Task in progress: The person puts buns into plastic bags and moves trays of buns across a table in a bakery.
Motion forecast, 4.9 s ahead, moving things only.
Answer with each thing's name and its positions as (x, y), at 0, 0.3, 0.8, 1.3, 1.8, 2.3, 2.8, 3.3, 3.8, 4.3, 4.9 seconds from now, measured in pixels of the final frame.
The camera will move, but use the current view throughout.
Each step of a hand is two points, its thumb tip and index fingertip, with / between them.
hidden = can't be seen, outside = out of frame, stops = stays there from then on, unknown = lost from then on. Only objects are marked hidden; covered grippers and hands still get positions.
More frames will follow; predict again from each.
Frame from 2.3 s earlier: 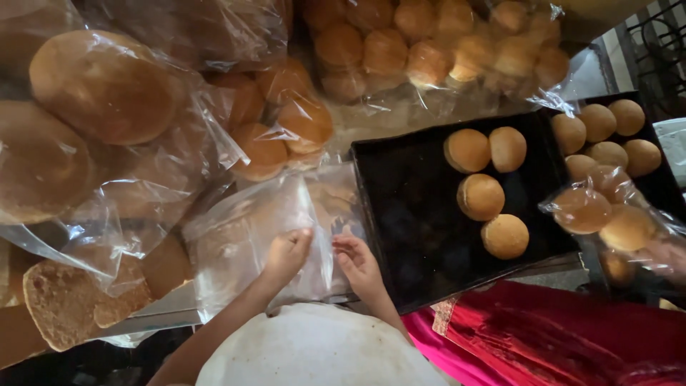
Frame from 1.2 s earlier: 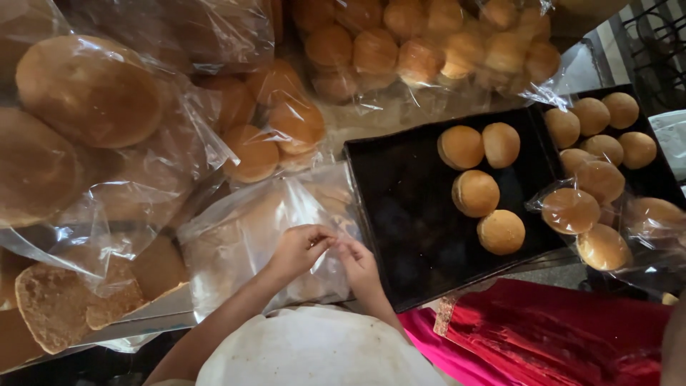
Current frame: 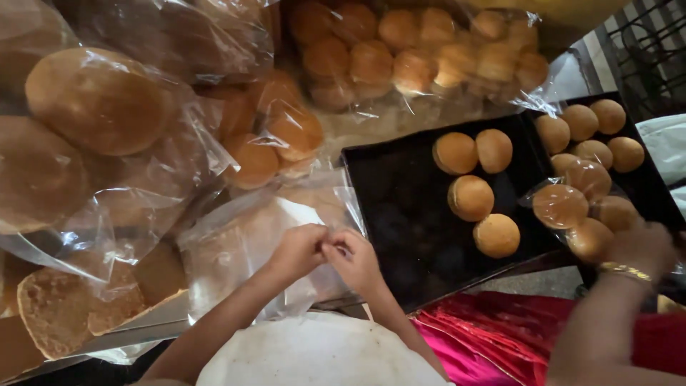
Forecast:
clear plastic bag: (273, 244) (282, 244) (272, 241) (284, 243) (277, 237) (278, 236) (278, 238) (274, 233) (275, 232) (272, 234) (286, 229)
round golden bun: (611, 250) (611, 250) (611, 250) (611, 250) (611, 250) (611, 250) (611, 250) (494, 282) (504, 267) (508, 265) (540, 297)
round golden bun: hidden hidden (597, 207) (597, 207) (597, 207) (597, 207) (597, 207) (597, 207) (597, 207) (555, 214) (587, 234)
left hand: (334, 252)/(321, 244) (321, 248)/(304, 245) (325, 224)/(310, 228) (326, 228)/(309, 224) (297, 259)/(291, 237) (288, 271)/(280, 251) (293, 277)/(286, 258) (298, 274)/(293, 258) (296, 269)/(290, 254) (293, 272)/(288, 257) (296, 247)/(291, 236)
right hand: (329, 248)/(331, 242) (357, 238)/(356, 242) (331, 245)/(329, 237) (319, 278)/(324, 232) (336, 271)/(328, 249) (518, 305)/(517, 304) (578, 277)/(533, 265) (458, 274)/(466, 265) (468, 255)/(470, 239) (462, 255)/(470, 226) (477, 301)/(480, 248)

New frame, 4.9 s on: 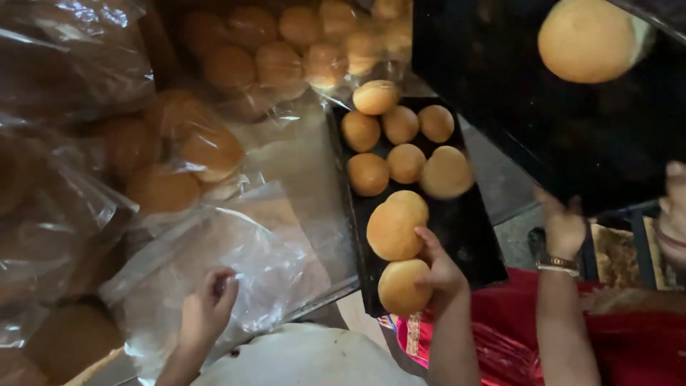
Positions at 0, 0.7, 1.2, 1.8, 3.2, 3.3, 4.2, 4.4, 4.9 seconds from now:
clear plastic bag: (220, 268) (212, 266) (233, 254) (239, 247) (258, 238) (259, 241) (275, 241) (274, 233) (281, 245)
round golden bun: (405, 286) (308, 312) (272, 296) (247, 272) (251, 232) (249, 235) (249, 244) (240, 212) (250, 218)
round golden bun: (394, 231) (278, 278) (239, 231) (247, 210) (281, 181) (273, 182) (278, 191) (288, 183) (304, 194)
left hand: (235, 284)/(228, 273) (289, 244)/(288, 239) (301, 267)/(306, 255) (301, 260)/(310, 243) (324, 305)/(337, 287) (332, 323)/(348, 295) (317, 273)/(331, 243) (286, 306)/(288, 265) (281, 306)/(284, 294)
right hand: (420, 278)/(412, 227) (326, 302)/(298, 261) (287, 262)/(274, 229) (278, 250)/(270, 217) (268, 224)/(297, 178) (262, 228)/(283, 180) (281, 237)/(290, 208) (275, 229)/(295, 195) (261, 253)/(265, 229)

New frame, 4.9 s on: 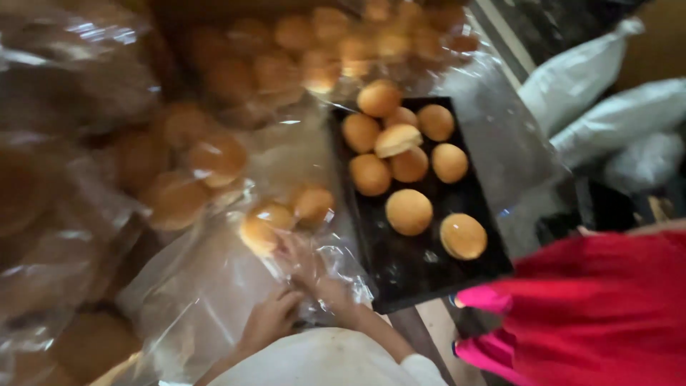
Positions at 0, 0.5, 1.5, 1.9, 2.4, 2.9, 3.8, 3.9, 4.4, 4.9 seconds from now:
clear plastic bag: (295, 252) (288, 246) (289, 241) (282, 240) (289, 250) (291, 244) (316, 247) (320, 245) (303, 260) (287, 259)
round golden bun: (463, 236) (478, 233) (414, 254) (394, 240) (386, 231) (400, 319) (382, 341) (368, 344) (308, 330) hidden
round golden bun: (408, 211) (408, 211) (408, 211) (408, 204) (410, 202) (415, 262) (386, 273) (374, 271) (339, 269) (311, 257)
left hand: (296, 312)/(299, 300) (278, 306)/(275, 297) (281, 300)/(277, 293) (275, 297)/(273, 290) (281, 306)/(277, 297) (307, 319)/(297, 297) (368, 302)/(374, 292) (372, 311)/(380, 300) (301, 311)/(304, 298) (281, 358)/(276, 351)
right hand: (276, 260)/(279, 237) (434, 235)/(446, 226) (423, 237)/(425, 227) (402, 222)/(411, 213) (392, 227)/(420, 196) (425, 331)/(430, 272) (386, 336)/(386, 278) (381, 335)/(378, 279) (345, 304)/(360, 255) (217, 288)/(188, 305)

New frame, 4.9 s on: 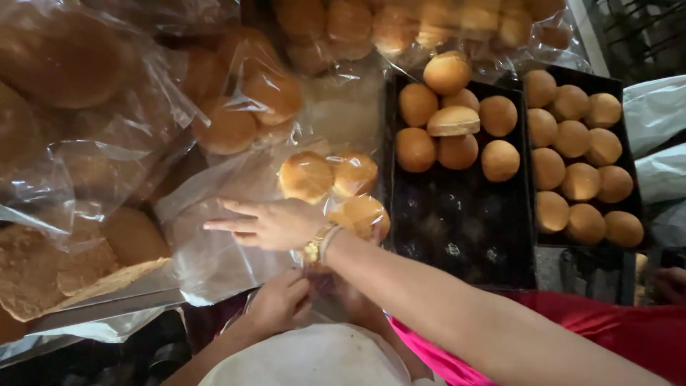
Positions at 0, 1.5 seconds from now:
right hand: (265, 224)/(235, 233) (341, 295)/(344, 273)

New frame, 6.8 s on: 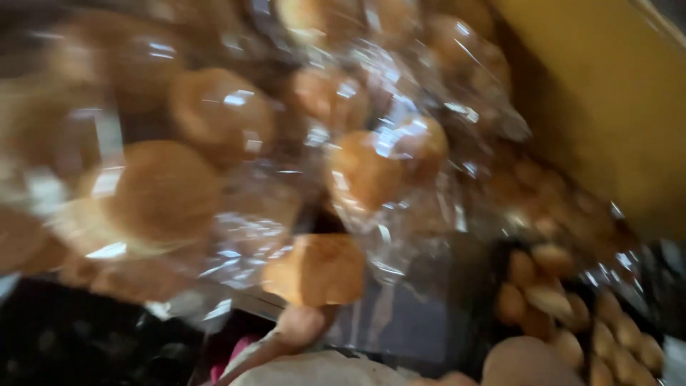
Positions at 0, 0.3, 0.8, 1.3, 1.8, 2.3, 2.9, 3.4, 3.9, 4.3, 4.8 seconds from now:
clear plastic bag: (391, 306) (391, 306) (391, 306) (392, 293) (389, 303) (388, 309) (395, 312) (409, 325) (410, 312) (431, 326) (424, 320)
left hand: (328, 325)/(331, 306) (337, 323)/(343, 307) (350, 290)/(350, 285) (406, 337)/(408, 325) (411, 327)/(412, 324) (412, 330)/(407, 335) (423, 347)/(409, 341) (404, 308)/(399, 303) (427, 333)/(414, 329) (417, 302)/(417, 291) (414, 312)/(405, 302)

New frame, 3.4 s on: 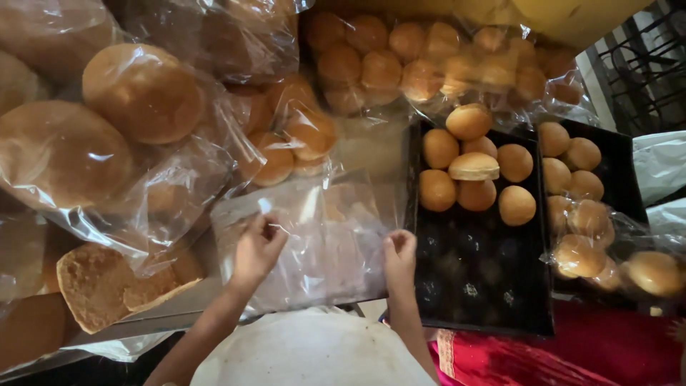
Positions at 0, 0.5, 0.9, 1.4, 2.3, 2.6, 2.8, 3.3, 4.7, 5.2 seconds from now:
clear plastic bag: (305, 244) (282, 238) (309, 239) (299, 237) (313, 235) (305, 232) (306, 231) (311, 230) (344, 226) (349, 217)
round golden bun: (476, 194) (476, 194) (476, 194) (476, 194) (476, 194) (476, 183) (478, 179) (518, 212) (438, 285) hidden
round golden bun: (517, 205) (517, 205) (517, 205) (517, 205) (517, 205) (517, 205) (517, 205) (517, 205) (438, 236) (389, 228)
left hand: (289, 232)/(283, 230) (323, 243)/(306, 247) (287, 223)/(280, 213) (304, 230)/(293, 225) (335, 247)/(319, 230) (329, 252)/(333, 234) (325, 252)/(337, 237) (341, 256)/(332, 240) (430, 219)/(446, 207) (419, 271)/(432, 262)
right hand: (388, 237)/(392, 233) (339, 254)/(343, 229) (391, 241)/(400, 220) (371, 248)/(385, 234) (482, 205)/(486, 199) (480, 185)/(478, 183) (489, 181)/(481, 177) (539, 218)/(517, 205) (437, 313)/(446, 256) (416, 259)/(411, 236)

